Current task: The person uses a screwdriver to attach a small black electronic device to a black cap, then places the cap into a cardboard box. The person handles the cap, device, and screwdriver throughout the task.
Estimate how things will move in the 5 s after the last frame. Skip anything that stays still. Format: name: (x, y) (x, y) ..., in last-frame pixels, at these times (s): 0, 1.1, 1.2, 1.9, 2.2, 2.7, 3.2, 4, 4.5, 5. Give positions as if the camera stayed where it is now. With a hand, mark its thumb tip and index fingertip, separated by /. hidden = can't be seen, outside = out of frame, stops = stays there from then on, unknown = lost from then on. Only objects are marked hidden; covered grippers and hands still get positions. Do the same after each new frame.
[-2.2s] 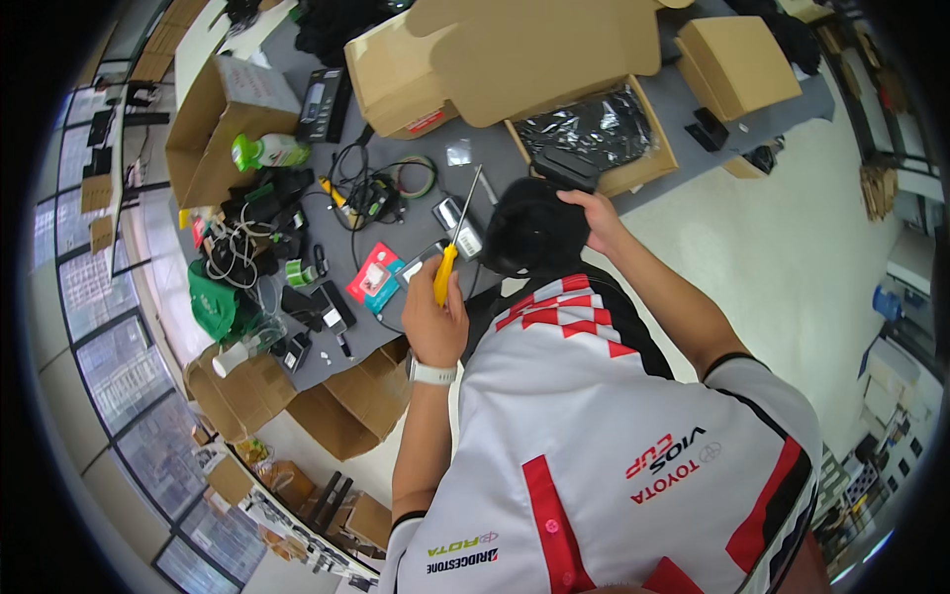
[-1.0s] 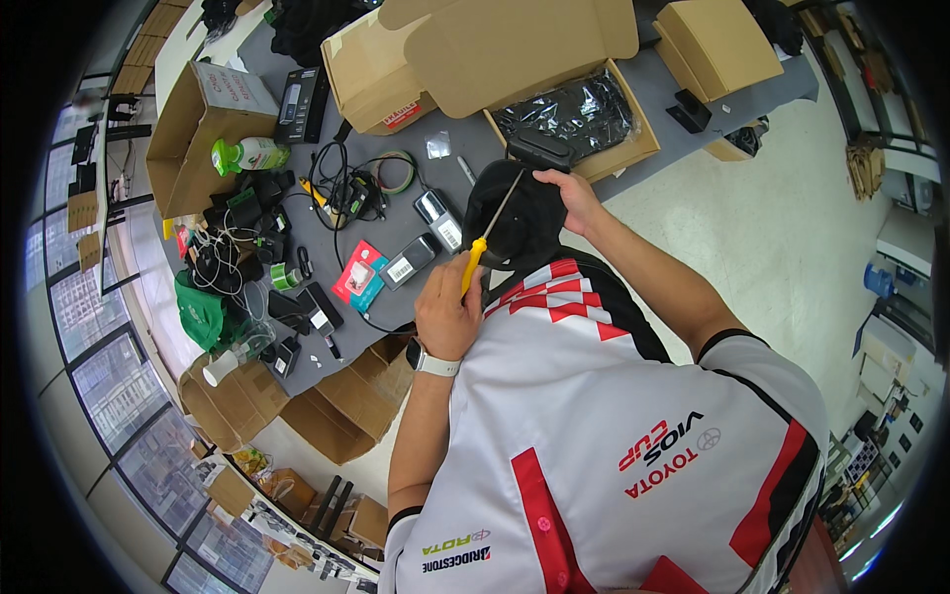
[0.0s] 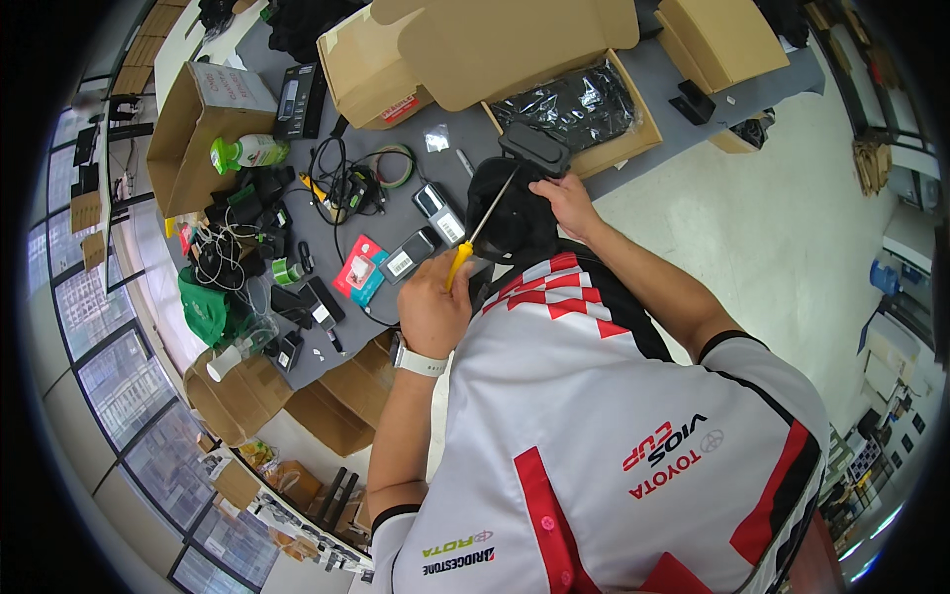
yellow-handled screwdriver: (465, 249) (443, 250) (454, 251) (434, 243) (437, 235) (434, 230) (433, 228) (439, 214) (423, 244) (439, 240)
small black electronic device: (534, 147) (523, 153) (523, 150) (507, 146) (513, 144) (517, 140) (519, 140) stops
left hand: (467, 266)/(456, 254) (459, 248)/(437, 256) (463, 252)/(438, 256) (468, 204)/(458, 212) (475, 196)/(466, 202) (481, 186)/(474, 187) (481, 184)/(473, 182) (443, 187)/(441, 196) (453, 199)/(451, 193) (498, 196)/(487, 199)
right hand: (531, 183)/(520, 183) (527, 184)/(521, 174) (529, 189)/(522, 180) (515, 183)/(507, 174) (517, 177)/(510, 173) (519, 179)/(511, 174) (520, 177)/(512, 171) (525, 175)/(516, 178) (525, 179)/(510, 164) (526, 179)/(512, 160)

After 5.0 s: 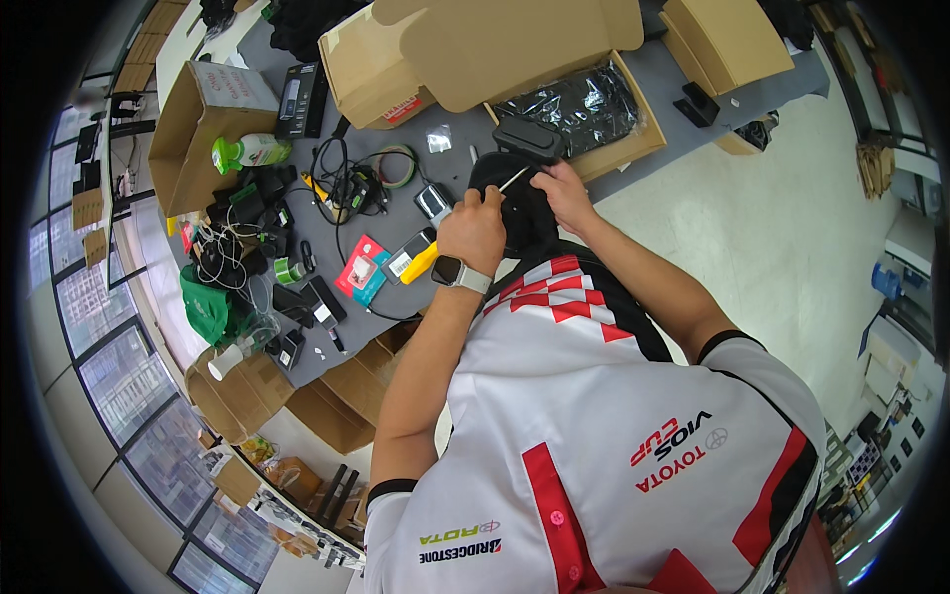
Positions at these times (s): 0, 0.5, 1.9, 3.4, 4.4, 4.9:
yellow-handled screwdriver: (442, 242) (442, 241) (445, 247) (475, 206) (472, 221) (457, 217)
left hand: (502, 198)/(490, 201) (500, 199)/(490, 199) (493, 207)/(488, 203) (469, 232)/(452, 215) (472, 240)/(441, 252) (463, 228)/(433, 239)
right hand: (530, 181)/(516, 161) (532, 181)/(518, 161) (512, 166)/(513, 150) (535, 170)/(524, 154) (528, 169)/(524, 145) (528, 168)/(525, 141)

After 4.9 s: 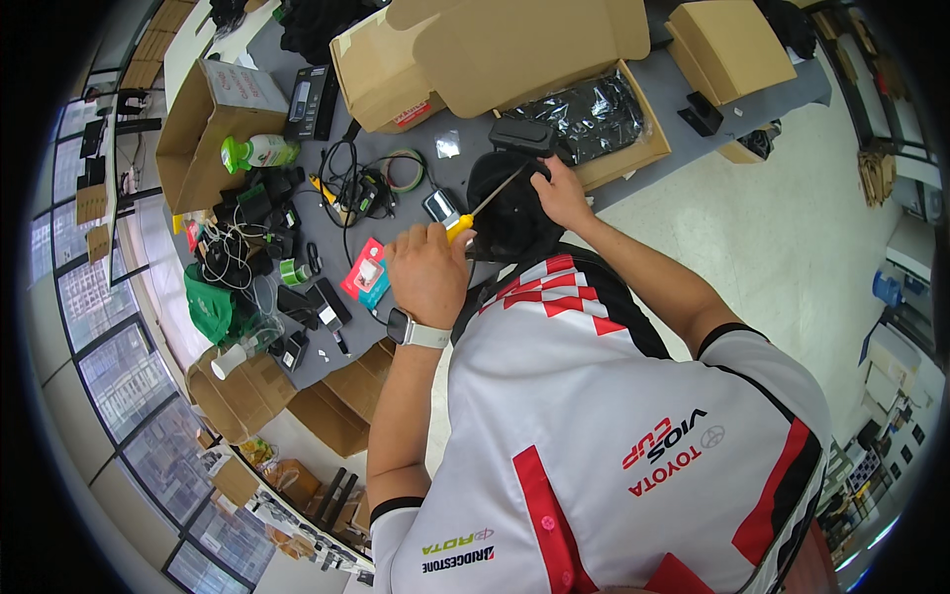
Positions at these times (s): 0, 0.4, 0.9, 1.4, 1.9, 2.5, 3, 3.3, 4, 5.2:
yellow-handled screwdriver: (466, 221) (443, 230) (438, 237) (437, 235) (440, 233) (494, 197) (510, 199) (512, 199) (459, 221) (430, 240)
black cap: (514, 205) (514, 207) (513, 208) (513, 210) (515, 210) (517, 214) (524, 221) (529, 221) (499, 212) (482, 193)
small black electronic device: (524, 135) (521, 137) (521, 138) (519, 137) (521, 137) (516, 141) (515, 148) (518, 147) (508, 149) (440, 139)
left hand: (472, 231)/(442, 243) (471, 221)/(455, 218) (486, 204)/(468, 209) (487, 197)/(475, 200) (489, 193)/(483, 198) (514, 179)/(504, 181) (516, 171)/(514, 181) (519, 173)/(519, 183) (450, 155)/(465, 178) (427, 183)/(431, 194)
right hand: (535, 174)/(533, 148) (533, 175)/(531, 148) (530, 175)/(529, 151) (530, 175)/(530, 153) (530, 178)/(528, 155) (526, 183)/(527, 161) (520, 197)/(530, 167) (525, 191)/(532, 170) (521, 199)/(517, 173) (461, 142)/(473, 144)

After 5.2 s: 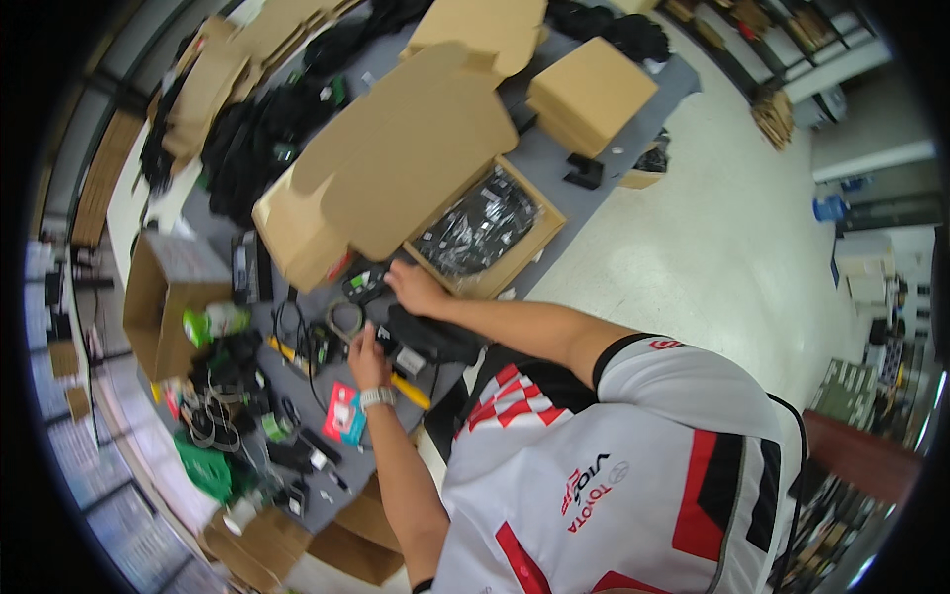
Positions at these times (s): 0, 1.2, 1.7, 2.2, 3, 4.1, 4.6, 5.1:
yellow-handled screwdriver: (384, 371) (433, 383) (498, 272) (507, 264) (529, 280) (575, 210) (542, 382) (452, 449)
black cap: (638, 37) (638, 37) (641, 39) (648, 27) (656, 72) stops
black cap: hidden (590, 23) (590, 23) (590, 23) (586, 31) (626, 45) (518, 334) (456, 396)
left hand: (367, 323)/(373, 330) (435, 366)/(416, 373) (504, 248)/(497, 259) (509, 234)/(503, 248) (525, 254)/(521, 268) (526, 169)/(544, 163) (483, 362)/(479, 348) (419, 424)/(421, 413)
right hand: (385, 277)/(395, 276) (652, 115)/(654, 116) (621, 49)/(634, 36) (658, 15)/(644, 17) (595, 23)/(600, 7) (647, 42)/(642, 38) (581, 330)/(571, 328) (414, 304)/(402, 290)

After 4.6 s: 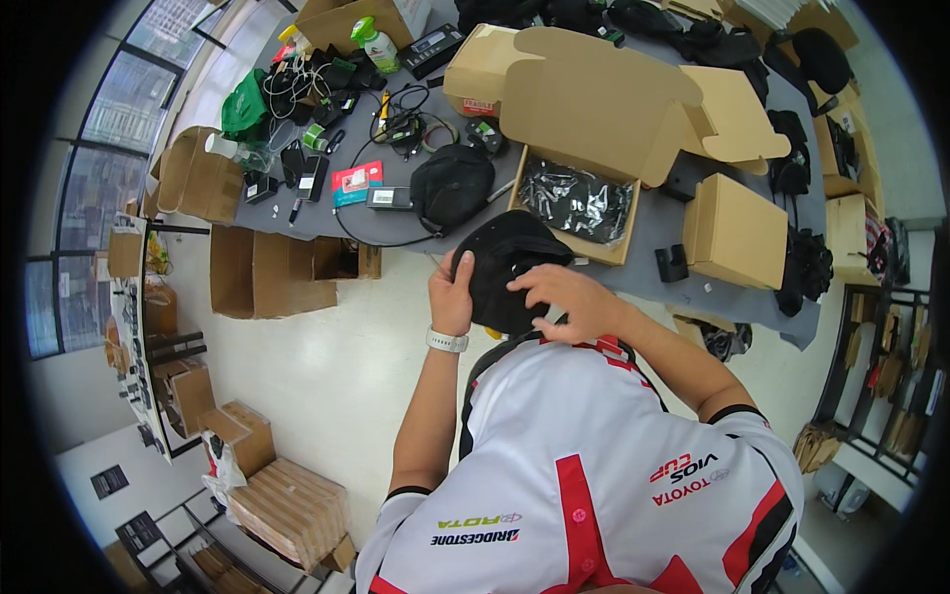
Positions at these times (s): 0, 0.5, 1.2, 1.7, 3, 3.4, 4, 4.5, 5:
yellow-handled screwdriver: (478, 316) (377, 272) (392, 229) (402, 202) (435, 228) (455, 218) (416, 178) (431, 167) (430, 166)
small black electronic device: (484, 137) (484, 137) (486, 145) (488, 151) (557, 209) (566, 204) (569, 207) (564, 212) (559, 207)
black cap: (509, 267) (426, 254) (429, 239) (449, 213) (509, 243) (522, 239) (537, 243) (534, 248) (523, 243)
left hand: (468, 253)/(477, 246) (386, 231)/(396, 231) (404, 213)/(405, 220) (430, 179)/(441, 187) (480, 222)/(473, 214) (504, 211)/(498, 208) (461, 165)/(464, 166) (463, 187)/(481, 179) (464, 183)/(468, 177)
right hand: (543, 316)/(540, 304) (483, 181)/(489, 166) (470, 151)/(476, 127) (485, 156)/(496, 145) (544, 228)/(572, 198) (554, 222)/(581, 193) (560, 225)/(581, 195) (554, 230)/(576, 201) (549, 223)/(573, 197)

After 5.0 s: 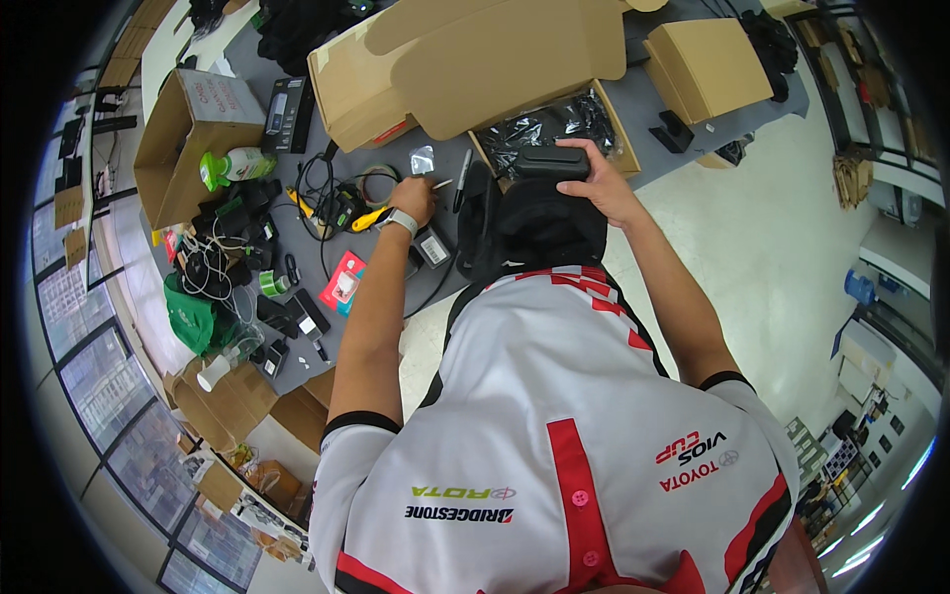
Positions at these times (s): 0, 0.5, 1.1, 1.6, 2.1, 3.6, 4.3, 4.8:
yellow-handled screwdriver: (390, 209) hidden hidden hidden hidden (450, 295) (459, 300) (438, 284)
small black electronic device: (551, 163) (533, 166) (506, 179) (511, 178) (513, 204) (489, 192) (492, 142) (490, 136)
black cap: (551, 226) (532, 233) (510, 245) (511, 247) (512, 256) (500, 253) (481, 215) (470, 210)
left hand: (432, 196)/(430, 187) (498, 202)/(493, 200) (494, 204)/(478, 200) (485, 221)/(469, 219) (484, 239)/(469, 232) (476, 223)/(461, 218) (468, 294)/(473, 287) (441, 308)/(428, 297)
right hand: (557, 188)/(557, 145) (532, 197)/(543, 147) (506, 208)/(520, 158) (514, 203)/(524, 155) (520, 238)/(530, 179) (490, 225)/(498, 167) (487, 173)/(502, 124) (482, 165)/(504, 119)

